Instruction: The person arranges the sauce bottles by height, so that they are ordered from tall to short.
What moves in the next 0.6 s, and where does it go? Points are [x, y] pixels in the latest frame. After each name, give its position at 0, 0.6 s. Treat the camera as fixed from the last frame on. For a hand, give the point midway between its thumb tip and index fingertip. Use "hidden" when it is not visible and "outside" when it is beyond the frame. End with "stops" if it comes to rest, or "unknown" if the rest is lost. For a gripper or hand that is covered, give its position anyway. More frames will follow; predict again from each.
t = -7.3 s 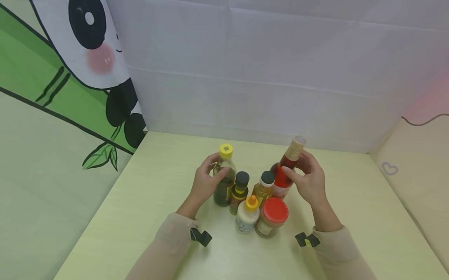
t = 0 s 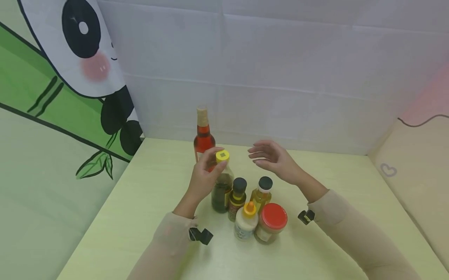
right hand: [248, 154] [254, 162]

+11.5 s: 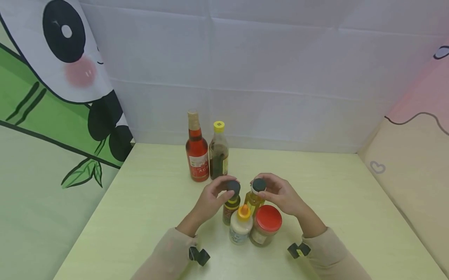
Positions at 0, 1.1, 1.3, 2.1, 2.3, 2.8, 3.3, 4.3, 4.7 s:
yellow oil bottle with dark cap: [255, 198] [257, 194] [257, 194] [254, 187] [253, 185] [247, 184] [243, 180] [240, 165] [237, 162]
right hand: [249, 188] [252, 184] [252, 182] [248, 172] [247, 169] [241, 166] [237, 161] [234, 145] [231, 143]

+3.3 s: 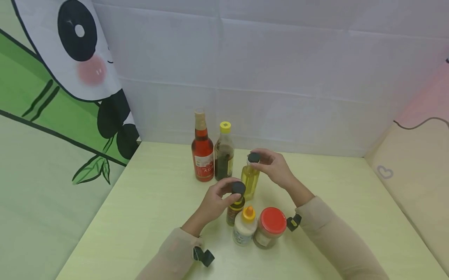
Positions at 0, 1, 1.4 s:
yellow oil bottle with dark cap: [250, 177] [247, 163] [243, 160]
right hand: [244, 158] [241, 144] [237, 141]

